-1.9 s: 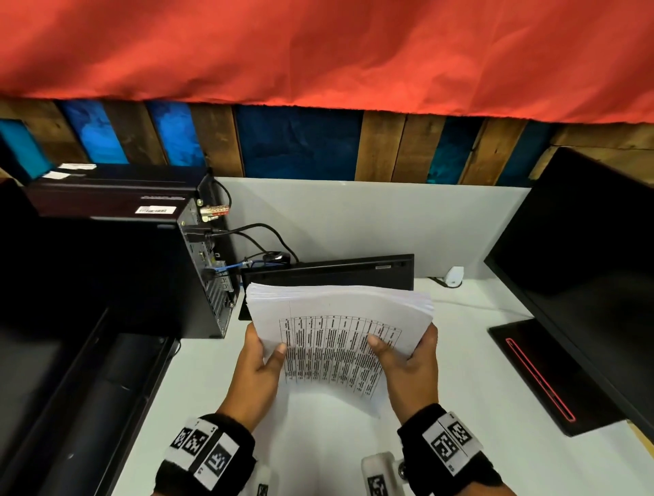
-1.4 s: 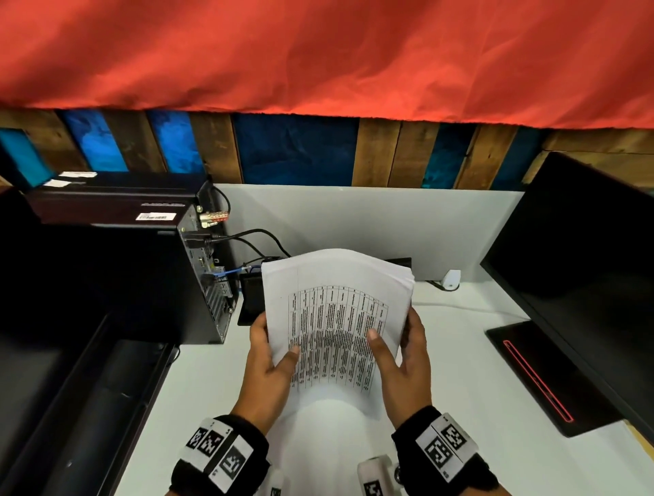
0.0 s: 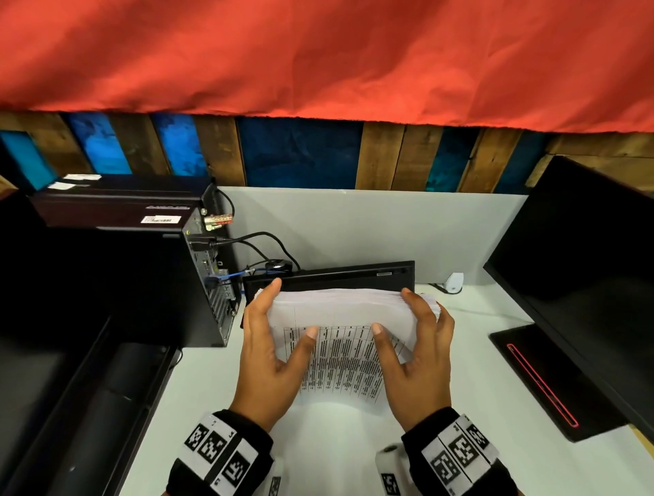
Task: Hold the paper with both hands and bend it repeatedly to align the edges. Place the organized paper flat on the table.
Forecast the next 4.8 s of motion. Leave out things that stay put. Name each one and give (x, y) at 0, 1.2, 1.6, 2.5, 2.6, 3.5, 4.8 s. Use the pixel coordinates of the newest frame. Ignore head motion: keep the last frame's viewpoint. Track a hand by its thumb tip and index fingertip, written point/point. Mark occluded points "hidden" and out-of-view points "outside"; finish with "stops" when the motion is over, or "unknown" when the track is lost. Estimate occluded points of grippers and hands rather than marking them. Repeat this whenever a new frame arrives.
stack of printed paper: (339, 346) (336, 348) (337, 348) (340, 353) (338, 353) (331, 368) (337, 368)
left hand: (311, 330)/(279, 281) (286, 358)/(273, 332) (287, 355)/(286, 336) (289, 340)/(237, 276) (297, 321)/(269, 245) (253, 353)/(255, 333) (274, 357)/(256, 341)
right hand: (378, 326)/(401, 291) (381, 356)/(392, 339) (382, 358)/(392, 335) (395, 351)/(389, 324) (400, 353)/(382, 330) (403, 369)/(408, 349) (411, 367)/(442, 336)

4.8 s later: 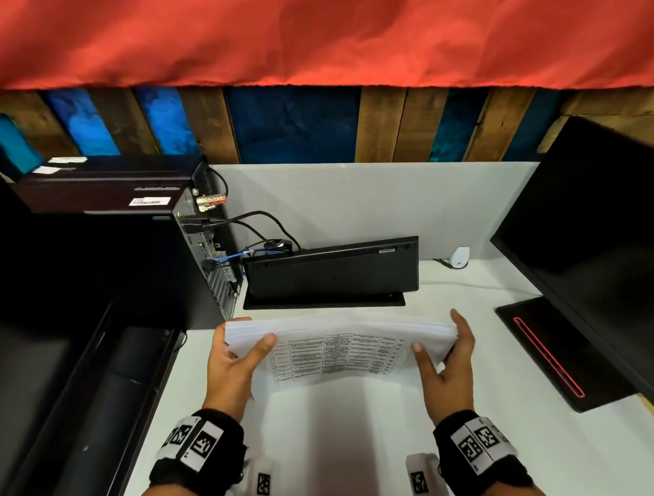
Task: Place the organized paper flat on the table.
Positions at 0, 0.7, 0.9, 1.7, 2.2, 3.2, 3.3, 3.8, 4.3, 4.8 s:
stack of printed paper: (339, 348) (338, 349) (336, 342) (336, 348) (330, 375) (335, 325) (334, 330) (329, 351) (322, 355) (328, 356)
left hand: (275, 339)/(257, 323) (253, 363)/(261, 350) (248, 356)/(255, 342) (247, 348)/(257, 338) (241, 346)/(247, 331) (263, 367)/(262, 364) (256, 364)/(256, 360) (247, 351)/(249, 321) (244, 354)/(239, 324) (246, 351)/(235, 323)
right hand: (415, 344)/(446, 312) (414, 354)/(418, 334) (413, 348)/(422, 327) (417, 342)/(422, 325) (408, 363)/(411, 344) (405, 352)/(414, 339) (413, 348)/(419, 345) (410, 354)/(407, 326) (385, 346)/(386, 317) (346, 348)/(320, 329)

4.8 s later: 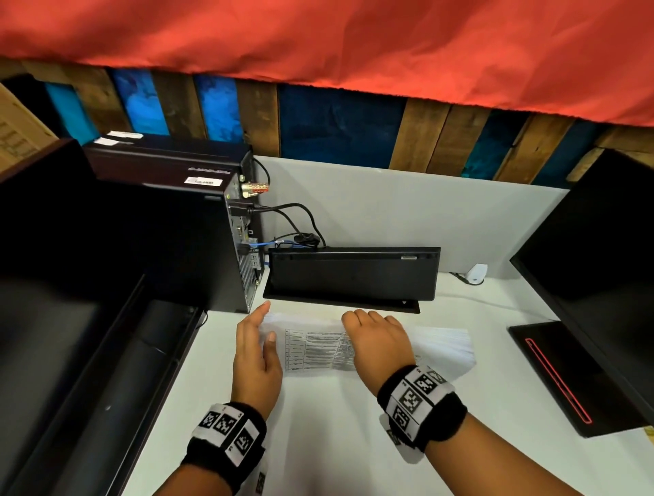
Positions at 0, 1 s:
stack of printed paper: (353, 347) (483, 403)
left hand: (275, 332)/(269, 304) (431, 382)/(417, 387)
right hand: (371, 341)/(346, 321) (535, 395)/(531, 396)

